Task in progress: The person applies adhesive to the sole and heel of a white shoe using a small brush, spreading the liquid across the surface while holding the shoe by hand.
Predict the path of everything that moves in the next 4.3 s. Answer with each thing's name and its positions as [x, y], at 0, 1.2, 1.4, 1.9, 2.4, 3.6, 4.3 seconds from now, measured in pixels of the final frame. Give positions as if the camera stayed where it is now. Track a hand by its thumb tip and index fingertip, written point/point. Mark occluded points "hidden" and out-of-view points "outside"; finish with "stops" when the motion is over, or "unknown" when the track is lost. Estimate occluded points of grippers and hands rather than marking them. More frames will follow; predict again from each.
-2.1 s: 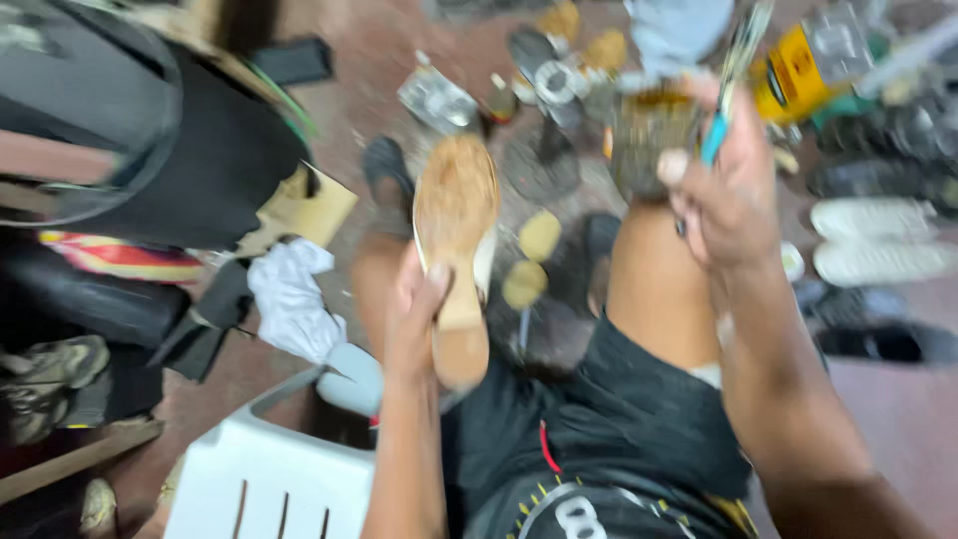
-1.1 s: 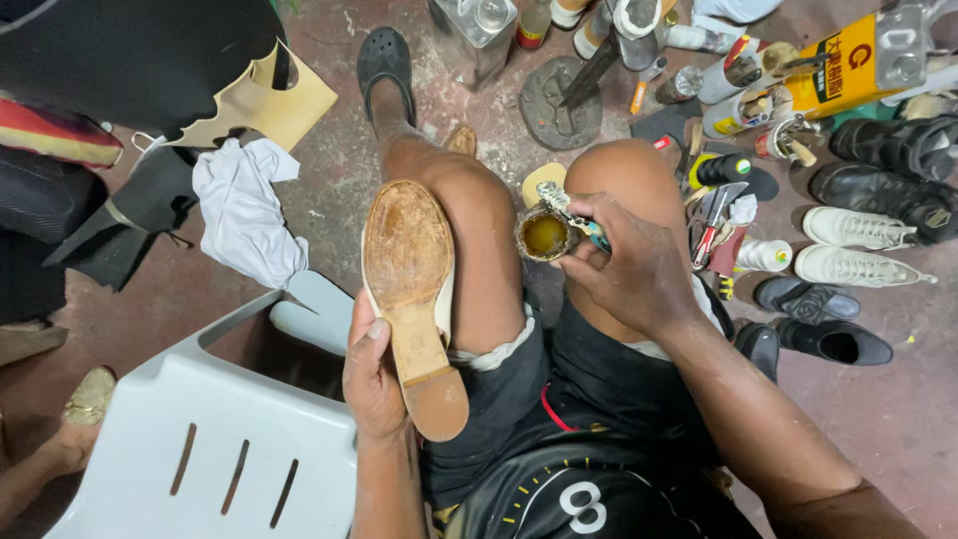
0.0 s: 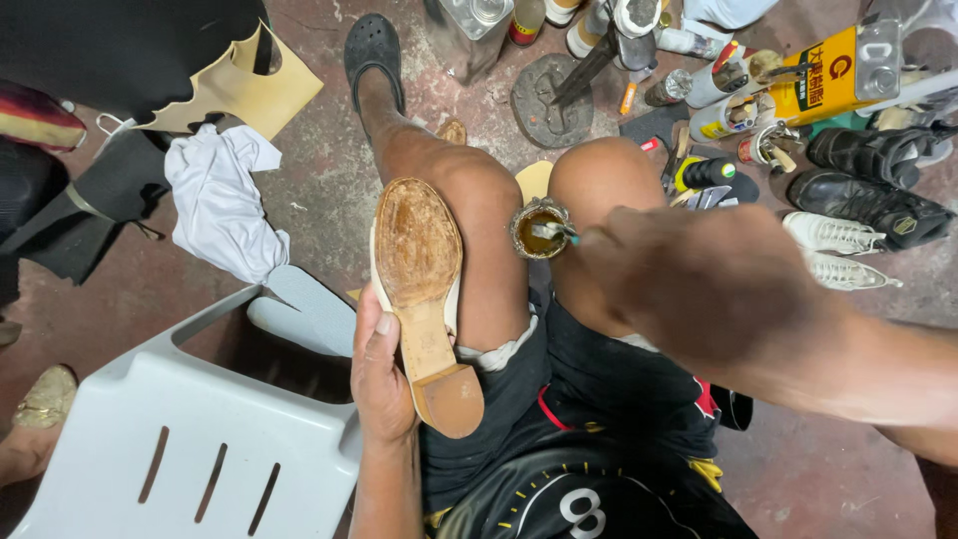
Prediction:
white slingback shoe with block heel: [422, 305] [440, 308] [454, 312] [478, 334] [478, 337] [478, 334] [474, 327]
teal-handled toothbrush: [572, 237] [740, 278] [704, 280] [603, 284] [576, 327] [583, 252] [554, 285]
left hand: [382, 316]/[397, 263] [393, 317]/[417, 261] [405, 326]/[426, 264] [428, 339]/[455, 284] [425, 344]/[455, 286] [427, 345]/[454, 288] [435, 341]/[457, 283]
right hand: [620, 280]/[626, 270] [750, 287]/[719, 270] [812, 284]/[781, 262] [643, 305]/[626, 266] [611, 336]/[583, 304] [611, 276]/[594, 242] [587, 300]/[565, 273]

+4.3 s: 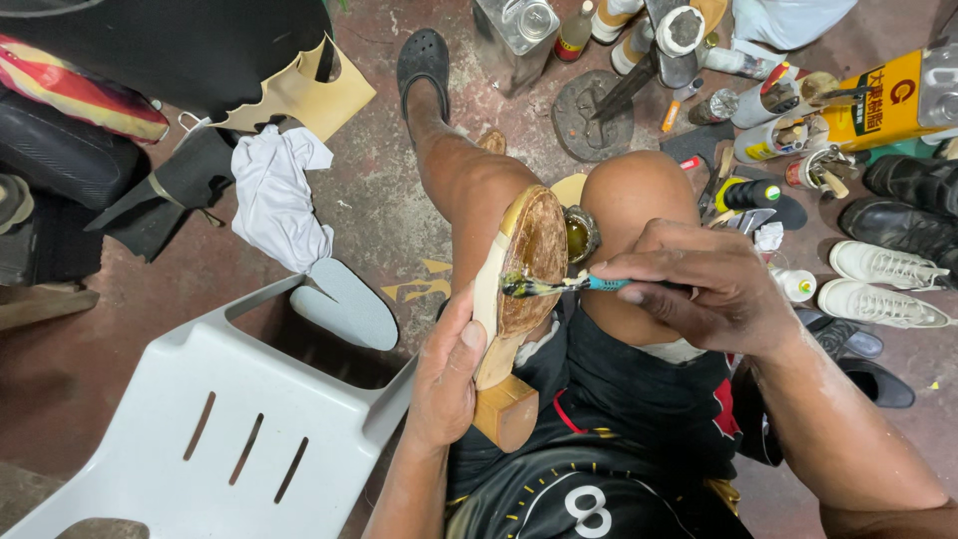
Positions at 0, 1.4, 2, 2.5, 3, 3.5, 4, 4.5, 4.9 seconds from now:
white slingback shoe with block heel: [512, 317] [489, 293] [485, 299] [482, 303] [487, 312] [485, 306] [488, 310] stops
teal-handled toothbrush: [593, 281] [560, 267] [547, 286] [545, 296] [554, 286] [550, 302] [558, 273] [564, 289] [574, 289]
left hand: [476, 325]/[498, 276] [463, 309]/[469, 254] [445, 295]/[465, 250] [434, 293]/[458, 249] [439, 295]/[466, 252] stops
right hand: [623, 299]/[605, 270] [596, 292]/[576, 257] [586, 308]/[559, 275] [585, 318]/[558, 284] [597, 304]/[570, 273] [597, 319]/[566, 290] [586, 294]/[571, 261] [596, 305]/[575, 278] [608, 304]/[586, 274]

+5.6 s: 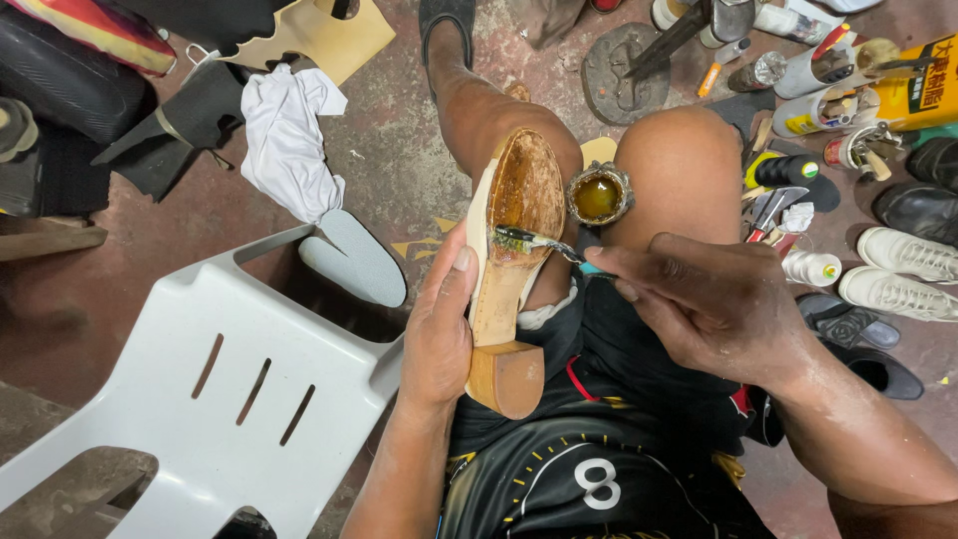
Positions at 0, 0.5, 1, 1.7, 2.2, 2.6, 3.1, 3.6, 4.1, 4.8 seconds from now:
teal-handled toothbrush: [581, 262] [580, 264] [581, 267] [580, 269] [588, 258] [585, 265] [587, 256] [578, 275] [598, 279] [578, 268]
right hand: [627, 286]/[598, 249] [625, 287]/[599, 252] [624, 286]/[598, 255] [627, 287]/[596, 255] [626, 280]/[604, 242] [628, 284]/[602, 248] [625, 279]/[606, 242] [625, 293]/[596, 262] [648, 292]/[620, 261] [618, 280]/[595, 256]

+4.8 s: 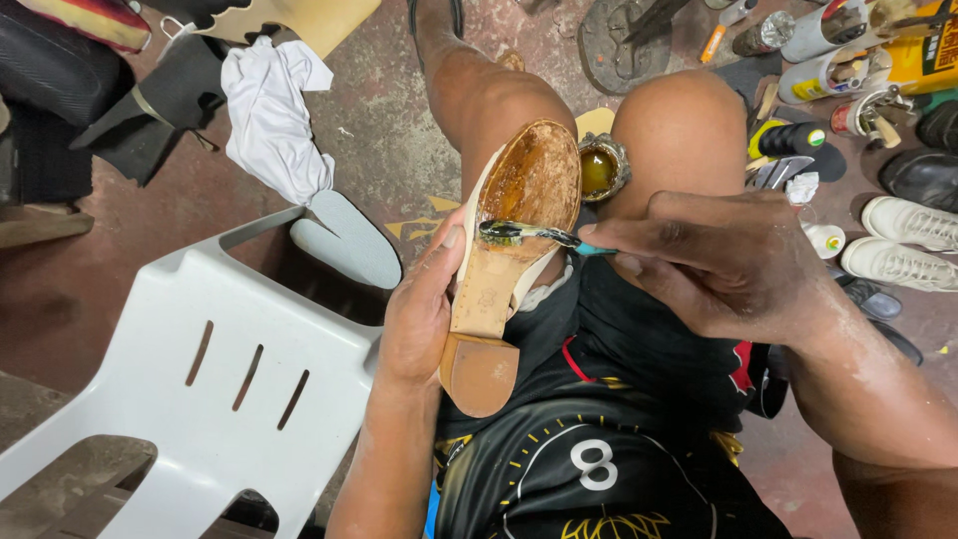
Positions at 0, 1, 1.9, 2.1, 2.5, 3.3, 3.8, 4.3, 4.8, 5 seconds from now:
white slingback shoe with block heel: [498, 266] [483, 263] stops
teal-handled toothbrush: [579, 246] [590, 244] [584, 244] [587, 246] [593, 249] [610, 237] [612, 238] [613, 239] [609, 248] [606, 250]
left hand: [451, 236]/[489, 197] [430, 235]/[468, 208] [436, 232]/[472, 204] [435, 231]/[471, 207] [434, 230]/[471, 208] [431, 231]/[470, 214] [434, 231]/[473, 218] stops
right hand: [622, 258]/[598, 233] [649, 260]/[611, 232] [627, 261]/[604, 237] [628, 262]/[607, 237] [639, 263]/[614, 239] [679, 259]/[634, 225] [669, 264]/[631, 230] [665, 271]/[631, 230] [659, 270]/[634, 234] [644, 275]/[626, 244]

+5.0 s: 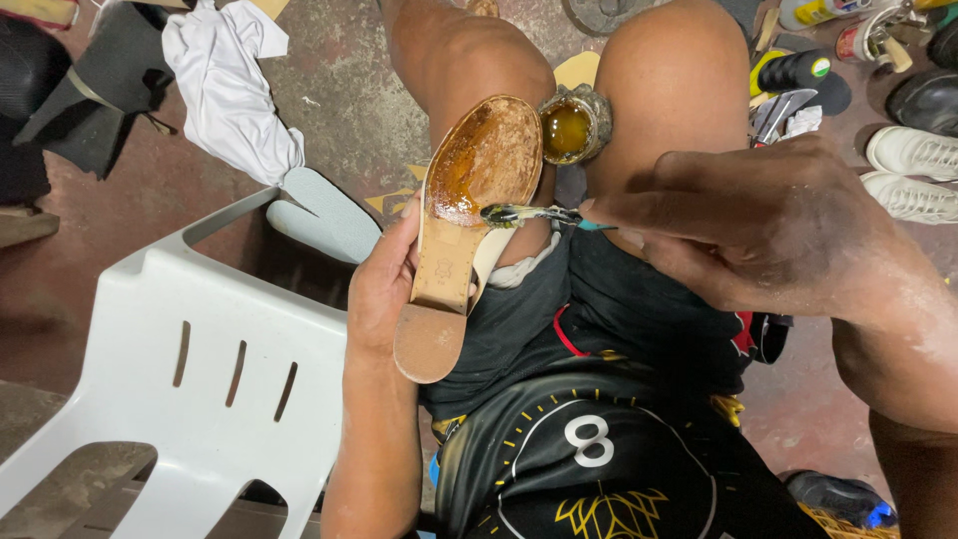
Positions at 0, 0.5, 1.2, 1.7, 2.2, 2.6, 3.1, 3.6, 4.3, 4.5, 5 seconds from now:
white slingback shoe with block heel: [457, 238] [457, 239] [458, 237] [464, 243] [453, 197] [446, 145] [475, 247] [496, 187] [443, 130] [442, 131] [390, 162]
teal-handled toothbrush: [581, 220] [580, 224] [593, 179] [584, 192] [702, 101] [667, 155] [757, 75] outside [520, 277] [557, 223] [735, 156]
left hand: [406, 208]/[452, 193] [405, 208]/[449, 192] [406, 212]/[444, 175] [408, 220]/[452, 172] [401, 205]/[409, 145] [388, 184]/[388, 109] [284, 243]/[374, 213] [385, 234]/[450, 217] [361, 205]/[420, 165] [357, 211]/[416, 173] [323, 238]/[373, 198]
right hand: [624, 244]/[602, 212] [624, 244]/[601, 212] [641, 202]/[612, 177] [631, 227]/[600, 182] [737, 151]/[684, 163] [621, 232]/[605, 220] [631, 241]/[703, 180] outside/[788, 1] [562, 302]/[527, 265] [583, 272]/[561, 228] [785, 205]/[785, 141]

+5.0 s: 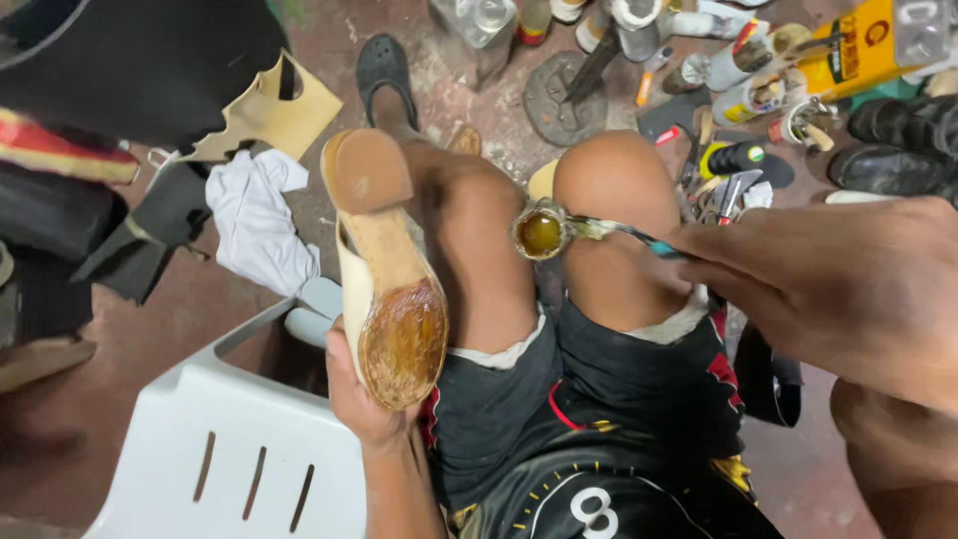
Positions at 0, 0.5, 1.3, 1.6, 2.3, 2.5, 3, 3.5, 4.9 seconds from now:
white slingback shoe with block heel: [383, 269] [403, 267] [437, 251] [446, 243] [439, 234] [437, 234] [371, 218] [322, 235] [355, 246]
teal-handled toothbrush: [647, 243] [633, 279] [613, 332] [565, 314] [547, 309] [533, 317] [526, 314] [507, 352] [499, 322]
left hand: [329, 340]/[371, 300] [340, 341]/[393, 303] [370, 345]/[438, 332] [376, 341]/[450, 315] [375, 332]/[446, 309] [375, 330]/[445, 312] [345, 313]/[385, 250] [343, 342]/[371, 267] [370, 364]/[397, 278]
right hand: [692, 275]/[677, 229] [558, 253]/[576, 254] [639, 355]/[623, 310] [589, 338]/[580, 293] [574, 333]/[559, 292] [559, 337]/[544, 300] [561, 334]/[534, 297] [540, 370]/[515, 331] [531, 342]/[509, 301]

